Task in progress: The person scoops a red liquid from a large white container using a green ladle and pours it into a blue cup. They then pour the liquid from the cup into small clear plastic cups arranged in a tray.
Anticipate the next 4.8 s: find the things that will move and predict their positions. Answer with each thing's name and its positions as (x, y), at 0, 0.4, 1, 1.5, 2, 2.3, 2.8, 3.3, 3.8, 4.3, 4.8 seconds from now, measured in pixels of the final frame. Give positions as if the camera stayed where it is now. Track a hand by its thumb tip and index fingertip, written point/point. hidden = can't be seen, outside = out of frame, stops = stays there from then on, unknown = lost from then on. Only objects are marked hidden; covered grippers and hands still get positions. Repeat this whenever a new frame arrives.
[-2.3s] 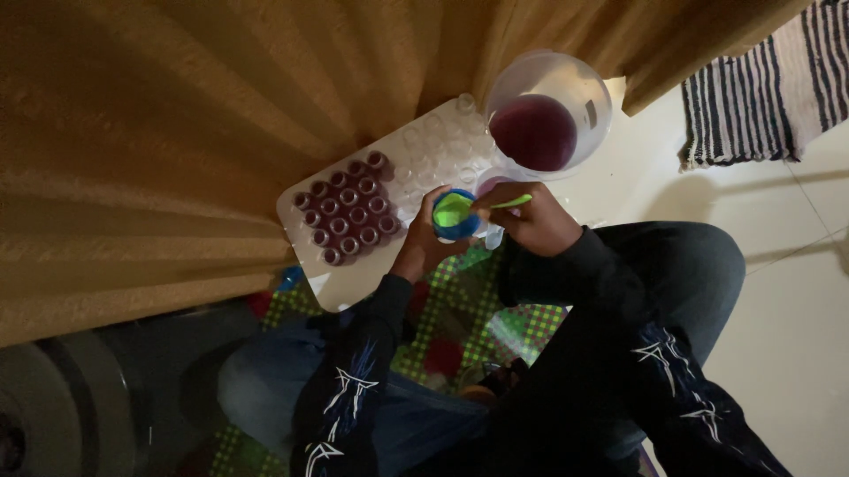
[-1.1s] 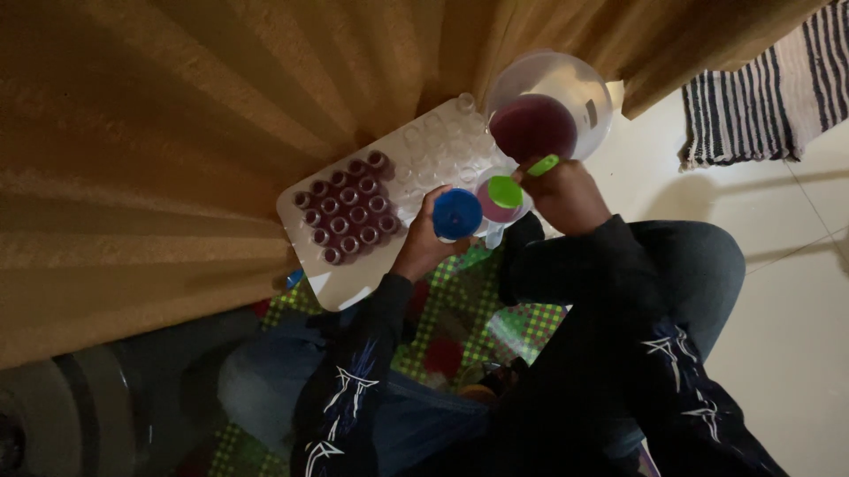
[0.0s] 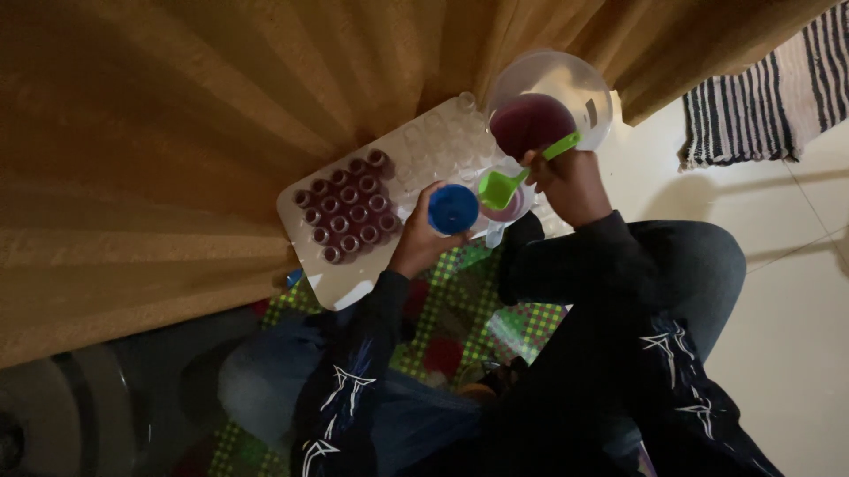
green plastic ladle: (519, 176) (538, 156) (491, 185) (495, 175) (529, 170) (507, 185) (495, 196) (499, 195) (526, 172) (501, 174) (489, 184)
right hand: (526, 158)/(524, 174) (565, 129)/(548, 145) (496, 185)/(492, 189) (509, 178)/(509, 185) (533, 150)/(538, 177) (510, 176)/(516, 181) (484, 182)/(502, 194) (492, 191)/(499, 191) (532, 149)/(530, 170) (515, 164)/(506, 171) (505, 185)/(492, 189)

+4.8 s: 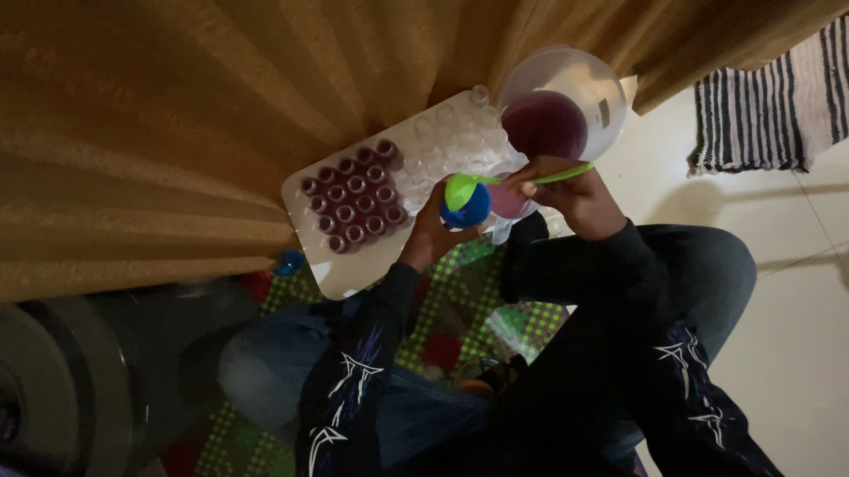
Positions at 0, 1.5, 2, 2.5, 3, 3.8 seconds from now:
green plastic ladle: (503, 182) (505, 190) (514, 184) (554, 153) (503, 178) (555, 153)
blue funnel-shaped cup: (466, 205) (456, 190) (455, 192) (461, 199) (461, 205) (458, 195)
right hand: (519, 183)/(505, 186) (501, 180)/(513, 189) (517, 165)/(521, 179) (581, 129)/(563, 144) (516, 174)/(506, 176) (576, 134)/(564, 148)

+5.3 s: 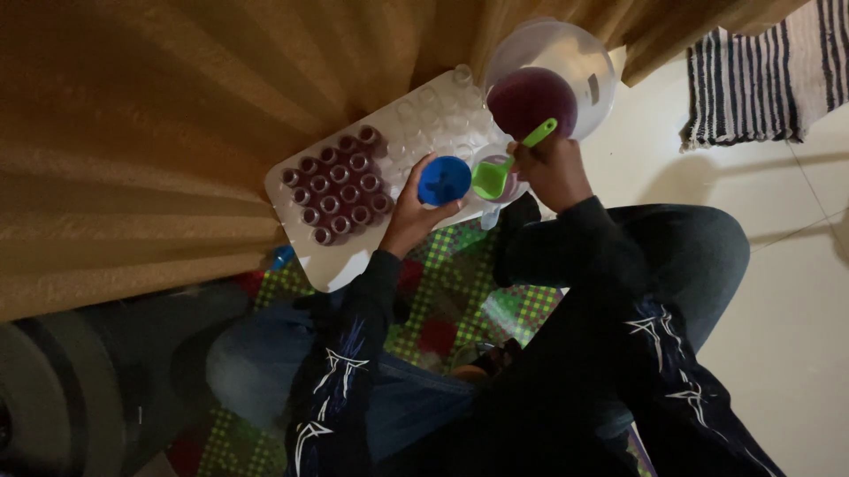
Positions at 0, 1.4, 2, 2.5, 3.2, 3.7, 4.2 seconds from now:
green plastic ladle: (505, 163) (468, 182) (525, 141) (499, 172) (499, 169) (530, 147) (511, 148)
right hand: (510, 148)/(515, 162) (478, 189)/(471, 184) (540, 136)/(538, 159) (508, 162)/(514, 173) (500, 161)/(504, 165) (539, 121)/(536, 150) (529, 124)/(519, 144)

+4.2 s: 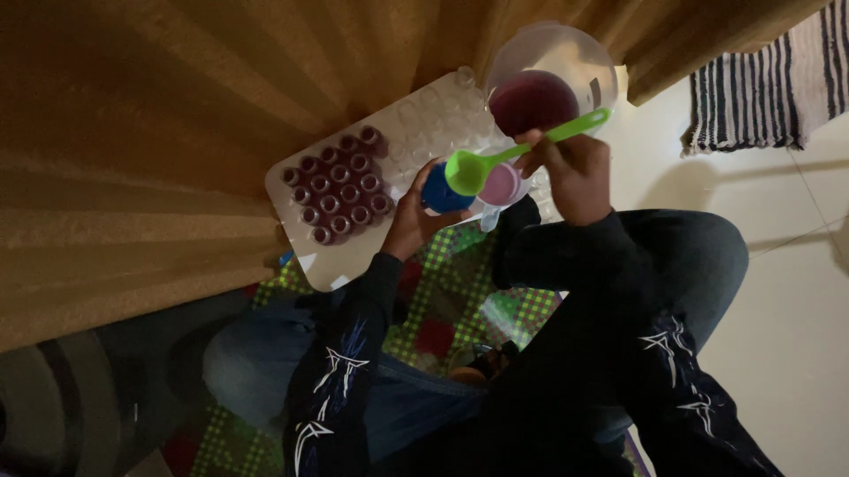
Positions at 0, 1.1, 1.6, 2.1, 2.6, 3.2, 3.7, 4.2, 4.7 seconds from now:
green plastic ladle: (512, 151) (491, 162) (547, 132) (506, 163) (491, 177) (498, 171) (531, 139) (484, 172) (548, 133)
right hand: (530, 127)/(520, 147) (496, 167)/(492, 163) (569, 117)/(558, 123) (512, 148)/(522, 165) (490, 165)/(502, 179) (504, 153)/(508, 168) (555, 125)/(540, 141) (498, 177)/(485, 173) (573, 116)/(559, 118)

